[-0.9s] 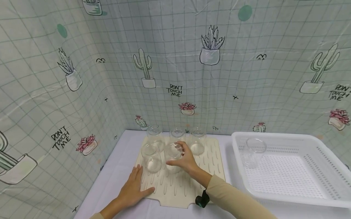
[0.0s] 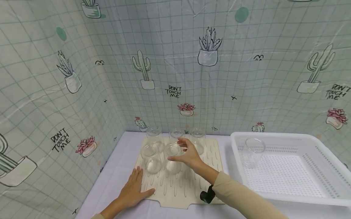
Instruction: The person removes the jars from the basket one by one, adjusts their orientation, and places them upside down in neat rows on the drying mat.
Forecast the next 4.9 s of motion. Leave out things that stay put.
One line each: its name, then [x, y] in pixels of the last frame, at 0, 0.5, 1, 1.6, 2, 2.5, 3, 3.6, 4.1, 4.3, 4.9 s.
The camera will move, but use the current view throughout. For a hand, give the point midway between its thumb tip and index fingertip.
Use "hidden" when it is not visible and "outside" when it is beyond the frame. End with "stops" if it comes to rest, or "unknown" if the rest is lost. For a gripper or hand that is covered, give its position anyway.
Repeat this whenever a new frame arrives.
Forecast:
clear plastic jar: [253, 153] [253, 153] [253, 153] [253, 153] [253, 153] [253, 153] [252, 153] [258, 146] [265, 137] [264, 136] [252, 130]
right hand: [175, 147] [197, 132] [234, 122] [259, 127] [262, 137] [257, 147] [251, 150] [257, 144] [263, 136] [261, 135] [249, 129]

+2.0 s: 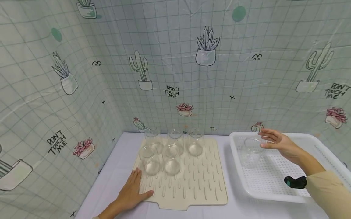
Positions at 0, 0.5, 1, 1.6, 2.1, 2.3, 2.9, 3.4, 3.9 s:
clear plastic jar: [251, 153] [251, 153] [251, 153] [257, 147] [264, 138] [262, 136] [250, 131] [243, 129] [238, 131]
right hand: [261, 137] [256, 147] [250, 150] [256, 144] [262, 136] [260, 135] [247, 129] [241, 126] [234, 128]

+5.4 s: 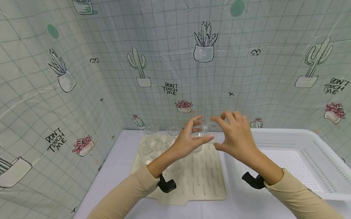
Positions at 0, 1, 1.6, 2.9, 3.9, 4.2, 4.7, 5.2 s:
clear plastic jar: [213, 129] [217, 132] [216, 132] [217, 133] [212, 135] [210, 138] [202, 146] [194, 155]
left hand: [208, 126] [206, 126] [204, 125] [204, 126] [163, 132] [150, 140] [143, 158] [148, 171]
right hand: [214, 133] [225, 125] [232, 127] [226, 129] [219, 126] [215, 130] [205, 140] [194, 149]

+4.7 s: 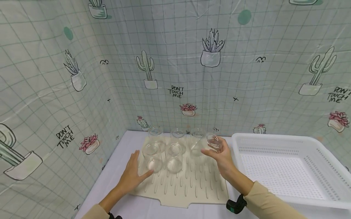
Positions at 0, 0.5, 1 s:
clear plastic jar: [206, 149] [198, 158] hidden
left hand: [147, 159] [151, 172] unknown
right hand: [209, 143] [198, 151] unknown

